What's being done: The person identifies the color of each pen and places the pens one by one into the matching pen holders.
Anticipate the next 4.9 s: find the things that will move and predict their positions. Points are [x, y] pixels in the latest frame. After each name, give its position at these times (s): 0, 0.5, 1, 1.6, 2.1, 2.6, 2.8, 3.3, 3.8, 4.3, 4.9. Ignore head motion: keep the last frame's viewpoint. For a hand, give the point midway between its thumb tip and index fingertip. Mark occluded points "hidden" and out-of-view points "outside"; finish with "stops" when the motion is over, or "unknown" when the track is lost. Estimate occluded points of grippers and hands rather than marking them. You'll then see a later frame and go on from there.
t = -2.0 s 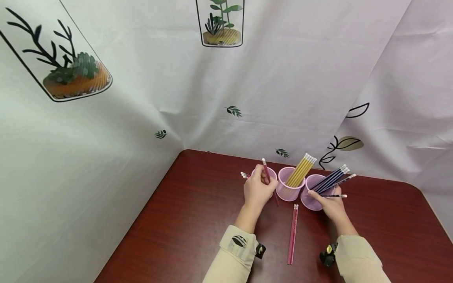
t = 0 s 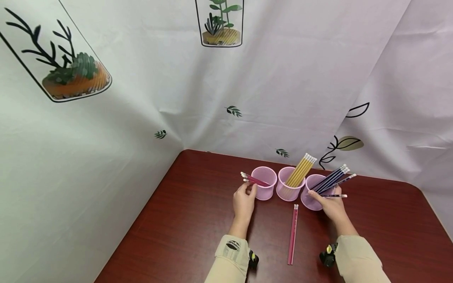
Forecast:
red pencil: [292, 234] [292, 234] [292, 234] [288, 234] [282, 233] [286, 223] [286, 216] [277, 198] [273, 187] [260, 171] [262, 182]
left hand: [253, 186] [273, 206] [289, 227] [285, 229] [285, 229] [287, 219] [287, 211] [275, 194] [266, 176] [258, 169] [258, 181]

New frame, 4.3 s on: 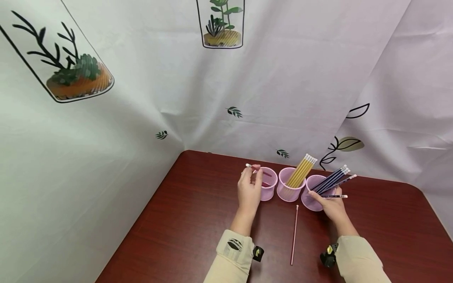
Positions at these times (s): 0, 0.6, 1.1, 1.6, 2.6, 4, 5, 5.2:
red pencil: [260, 171] [263, 182] [260, 184] hidden hidden hidden hidden hidden
red pencil: [294, 235] [294, 235] [294, 235] [294, 235] [294, 235] [293, 212] [275, 176] [264, 168]
left hand: [259, 170] [259, 182] [253, 185] [254, 187] [296, 223] [292, 200] [271, 165] [259, 159]

